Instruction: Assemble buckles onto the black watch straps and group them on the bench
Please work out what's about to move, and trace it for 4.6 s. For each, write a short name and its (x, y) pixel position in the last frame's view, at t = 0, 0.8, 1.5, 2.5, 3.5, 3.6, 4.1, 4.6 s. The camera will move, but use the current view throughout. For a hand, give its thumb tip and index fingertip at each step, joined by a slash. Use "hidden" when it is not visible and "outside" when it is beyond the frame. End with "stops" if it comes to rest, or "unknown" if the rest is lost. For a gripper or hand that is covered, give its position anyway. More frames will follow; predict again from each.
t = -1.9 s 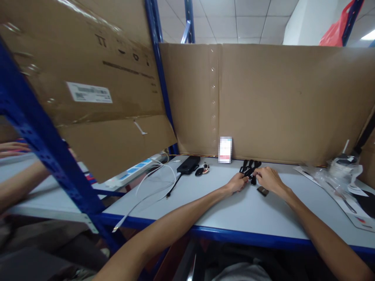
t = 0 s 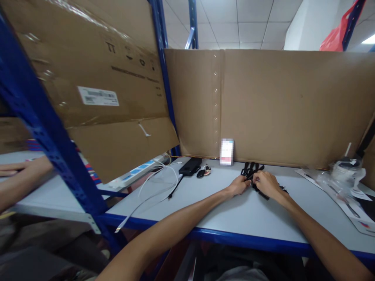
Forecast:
black watch strap: (251, 177) (253, 176) (238, 163) (242, 170) (244, 170) (246, 170) (248, 171) (249, 171)
black watch strap: hidden (247, 172) (247, 172) (247, 172) (247, 172) (252, 171) stops
right hand: (258, 181)/(254, 183) (265, 183)/(263, 185) (263, 182)/(262, 184) (292, 170)/(292, 173) (283, 182)/(280, 181) (283, 181)/(281, 180) (264, 181)/(264, 178) (257, 183)/(257, 178)

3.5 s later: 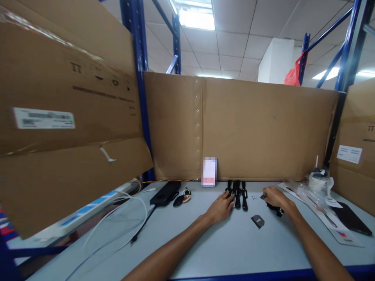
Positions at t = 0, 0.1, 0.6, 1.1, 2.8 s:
black watch strap: (244, 194) (244, 194) (247, 196) (247, 197) (241, 204)
right hand: (269, 198)/(265, 197) (268, 197)/(266, 196) (249, 199)/(249, 197) (243, 203)/(243, 198) (251, 202)/(252, 200)

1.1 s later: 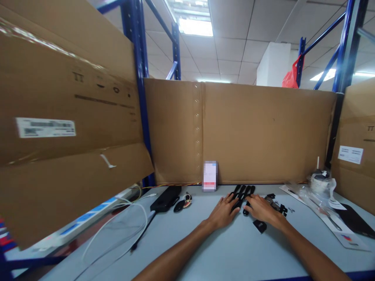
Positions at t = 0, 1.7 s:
black watch strap: (235, 194) (227, 196)
black watch strap: (248, 201) (242, 208)
right hand: (244, 207)/(244, 201) (252, 205)/(253, 204)

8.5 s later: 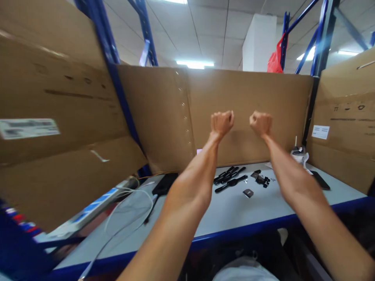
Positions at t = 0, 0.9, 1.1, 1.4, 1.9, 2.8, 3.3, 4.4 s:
black watch strap: (232, 183) (232, 183) (234, 183) (234, 183) (226, 184) (223, 179) (222, 185) (227, 181)
small gray metal plate: hidden hidden hidden hidden (254, 174) (254, 174) (254, 174) (245, 167)
left hand: (235, 121)/(232, 125) (238, 165)/(236, 168) (233, 183)/(231, 182) (232, 185)/(231, 183) (230, 177)/(228, 182) (222, 176)/(228, 177) (226, 179)/(227, 180) (226, 177)/(229, 183)
right hand: (249, 126)/(251, 127) (250, 151)/(251, 155) (259, 163)/(260, 167) (262, 170)/(259, 167) (260, 172)/(261, 172) (250, 167)/(250, 168) unknown

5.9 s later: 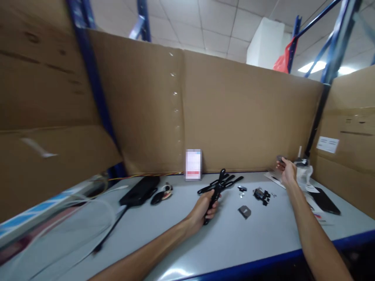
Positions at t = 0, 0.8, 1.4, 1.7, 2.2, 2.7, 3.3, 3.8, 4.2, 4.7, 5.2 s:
black watch strap: (216, 192) (216, 190) (219, 191) (219, 191) (219, 197) (219, 197) (220, 197) (220, 198) (222, 197) (222, 198) (220, 195)
small gray metal plate: (280, 159) (223, 189) (219, 189) (218, 189) (218, 194) (218, 194) (220, 195) hidden hidden hidden hidden
small black buckle clip: (242, 188) (242, 188) (242, 188) (242, 188) (242, 188) (242, 188) (242, 181) (222, 195) stops
left hand: (217, 188)/(219, 196) (215, 188)/(214, 195) (221, 191)/(219, 197) (223, 191)/(219, 198) (224, 195)/(217, 203) (224, 197)/(217, 203) (223, 197)/(218, 202) (223, 193)/(220, 199) (226, 196)/(223, 201) (226, 195)/(223, 201) (223, 195)/(216, 201)
right hand: (281, 158)/(284, 162) (221, 188)/(229, 192) (221, 191)/(226, 196) (222, 191)/(225, 195) (253, 175)/(251, 177) (245, 185)/(244, 186) (240, 180)/(244, 184) (222, 193)/(229, 197) (222, 189)/(225, 193) (223, 191)/(225, 194) (245, 181)/(247, 184)

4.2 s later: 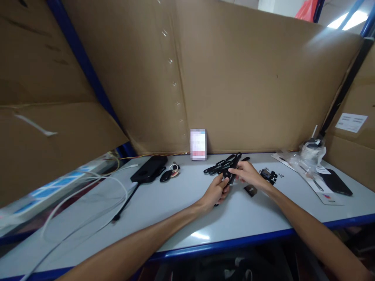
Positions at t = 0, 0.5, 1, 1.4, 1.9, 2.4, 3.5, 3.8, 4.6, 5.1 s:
right hand: (229, 169)/(232, 173) (229, 171)/(231, 175) (252, 162)/(254, 165) (248, 175)/(248, 175) (255, 174)/(252, 176) (251, 173)/(254, 173) (255, 179)/(251, 178) (256, 175)/(252, 176) (232, 169)/(231, 170) (235, 171)/(227, 169)

